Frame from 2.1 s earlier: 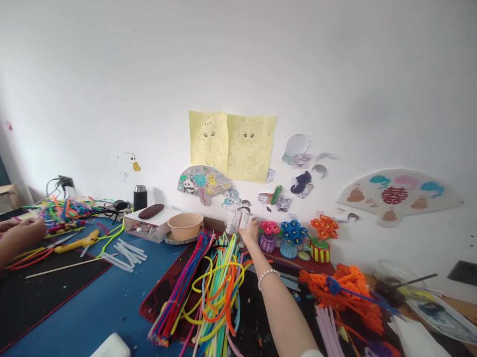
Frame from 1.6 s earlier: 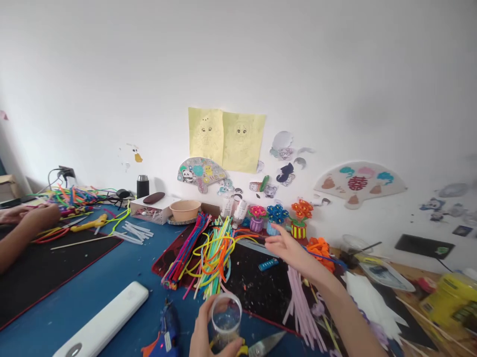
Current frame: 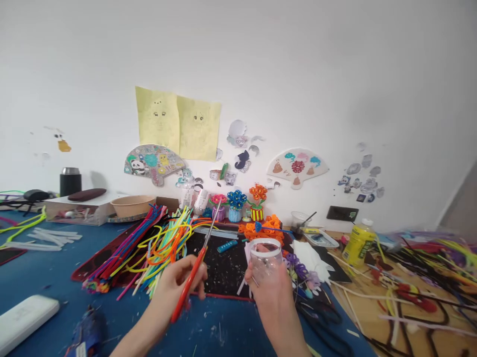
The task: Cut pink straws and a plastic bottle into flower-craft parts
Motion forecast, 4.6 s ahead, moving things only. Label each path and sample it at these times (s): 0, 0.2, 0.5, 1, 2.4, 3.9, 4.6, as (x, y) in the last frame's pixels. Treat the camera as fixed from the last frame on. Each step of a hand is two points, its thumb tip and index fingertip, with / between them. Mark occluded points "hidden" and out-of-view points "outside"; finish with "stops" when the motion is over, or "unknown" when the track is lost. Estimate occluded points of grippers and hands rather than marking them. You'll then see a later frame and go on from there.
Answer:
red and yellow handled scissors: (201, 256) (220, 251) (227, 276) (230, 284) (225, 290) stops
left hand: (206, 272)/(206, 279) (222, 288)/(228, 264) (233, 290)/(221, 294) (237, 299)/(225, 301) (233, 304)/(207, 310) (230, 303)/(210, 311) (229, 306)/(206, 309)
right hand: (283, 261)/(264, 251) (278, 259)/(266, 253) (277, 257)/(269, 254) (272, 259)/(266, 255) (271, 264)/(270, 257) (255, 271)/(268, 255) (259, 273)/(275, 255)

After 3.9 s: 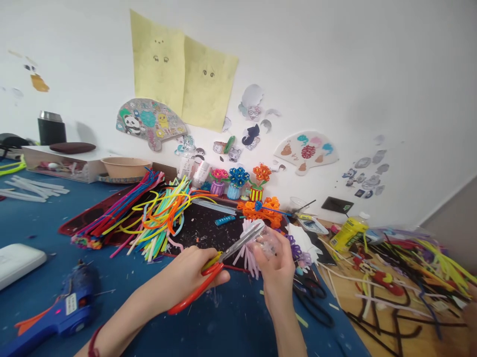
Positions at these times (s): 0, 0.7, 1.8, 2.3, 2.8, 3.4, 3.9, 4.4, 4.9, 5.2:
left hand: (228, 273)/(207, 278) (226, 275)/(203, 275) (223, 277)/(202, 275) (228, 274)/(204, 276) (226, 276)/(206, 277) (228, 279)/(205, 280) (230, 277)/(203, 278) (233, 277)/(205, 279) (232, 278)/(207, 281) (235, 281)/(207, 284)
right hand: (257, 246)/(270, 232) (261, 248)/(278, 233) (274, 243)/(271, 229) (264, 248)/(271, 232) (260, 254)/(273, 234) (257, 254)/(274, 241) (271, 245)/(276, 231) (263, 250)/(275, 234) (258, 252)/(274, 238) (260, 252)/(279, 240)

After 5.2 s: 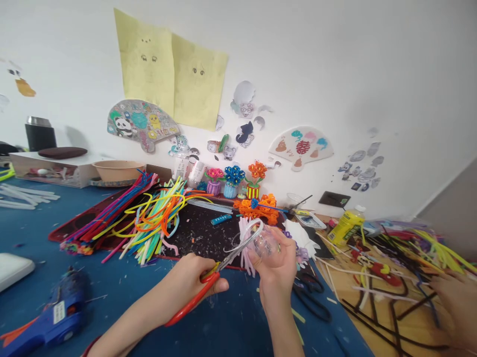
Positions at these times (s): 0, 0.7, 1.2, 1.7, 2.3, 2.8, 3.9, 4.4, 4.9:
clear plastic bottle with white rim: (265, 243) (267, 242) (258, 249) (256, 249) (259, 247) (261, 243) (255, 249) (257, 248) (266, 245)
red and yellow handled scissors: (218, 269) (212, 253) (217, 261) (216, 264) (215, 269) (212, 258) (217, 268) (215, 270) (211, 259)
left hand: (228, 281)/(200, 286) (217, 266)/(206, 268) (227, 276)/(208, 276) (228, 280)/(203, 283) (228, 282)/(196, 289) (219, 269)/(204, 272) (227, 282)/(206, 290) (227, 283)/(201, 295) (218, 269)/(197, 277)
right hand: (253, 251)/(273, 237) (257, 248)/(279, 236) (244, 252)/(266, 239) (245, 252)/(264, 245) (248, 251)/(268, 247) (247, 248)/(273, 232) (245, 250)/(262, 243) (248, 250)/(263, 245) (253, 247)/(280, 238)

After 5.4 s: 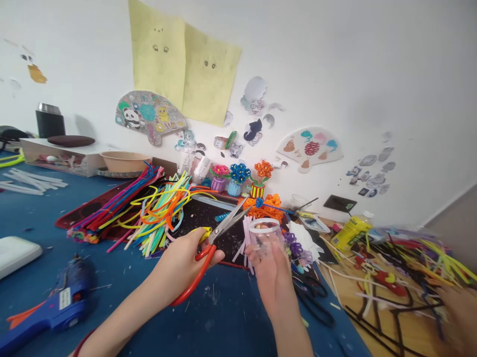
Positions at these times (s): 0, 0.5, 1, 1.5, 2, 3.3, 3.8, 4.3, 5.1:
clear plastic bottle with white rim: (266, 240) (267, 247) (263, 250) (263, 251) (264, 247) (265, 244) (256, 249) (257, 249) (264, 248)
red and yellow handled scissors: (211, 239) (220, 256) (219, 261) (218, 264) (216, 265) (218, 253) (219, 257) (217, 261) (217, 249)
left hand: (219, 252)/(205, 254) (226, 274)/(211, 267) (226, 277)/(206, 273) (226, 282)/(201, 279) (225, 280)/(198, 284) (220, 269)/(207, 264) (227, 273)/(208, 271) (227, 277)/(199, 278) (223, 263)/(207, 264)
right hand: (273, 241)/(266, 233) (281, 237)/(257, 241) (278, 236)/(255, 246) (277, 236)/(257, 244) (279, 235)/(261, 239) (277, 236)/(266, 231) (267, 241)/(258, 232) (265, 242)/(259, 234) (277, 239)/(267, 241)

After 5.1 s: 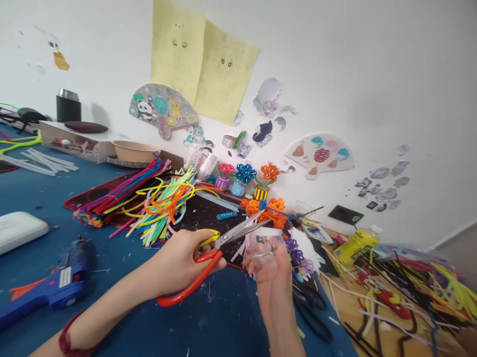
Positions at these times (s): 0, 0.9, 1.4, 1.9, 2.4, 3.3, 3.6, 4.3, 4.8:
clear plastic bottle with white rim: (265, 250) (270, 248) (271, 249) (277, 253) stops
red and yellow handled scissors: (218, 245) (219, 247) (225, 258) (225, 260) (221, 259) (217, 261) (215, 263) (214, 259) (219, 258)
left hand: (222, 260)/(206, 259) (226, 261)/(206, 266) (234, 273)/(218, 286) (232, 277)/(218, 286) (230, 279)/(204, 273) (221, 277)/(198, 277) (219, 277)/(194, 279) (220, 281)/(192, 276) (218, 285)/(205, 273)
right hand: (280, 242)/(268, 243) (256, 248)/(282, 238) (253, 251)/(284, 237) (266, 251)/(292, 247) (264, 253)/(290, 252) (259, 254)/(287, 253) (258, 254)/(287, 252) (260, 250)/(291, 246) (258, 248)/(286, 234)

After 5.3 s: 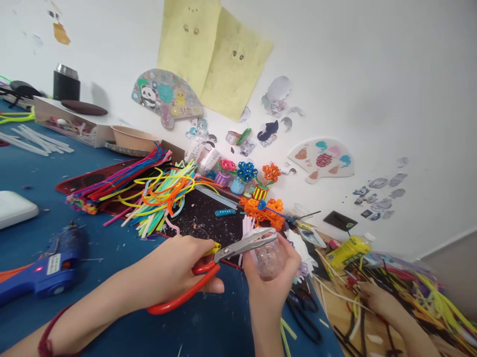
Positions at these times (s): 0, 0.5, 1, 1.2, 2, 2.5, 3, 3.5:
left hand: (221, 286)/(201, 272) (221, 279)/(197, 272) (215, 276)/(195, 278) (217, 275)/(193, 276) (219, 278)/(206, 267) (218, 272)/(201, 272) (214, 274)/(195, 279) (216, 269)/(204, 262)
right hand: (250, 251)/(279, 237) (249, 252)/(278, 238) (250, 251)/(282, 239) (267, 249)/(287, 239) (263, 247)/(278, 233) (258, 250)/(277, 235) stops

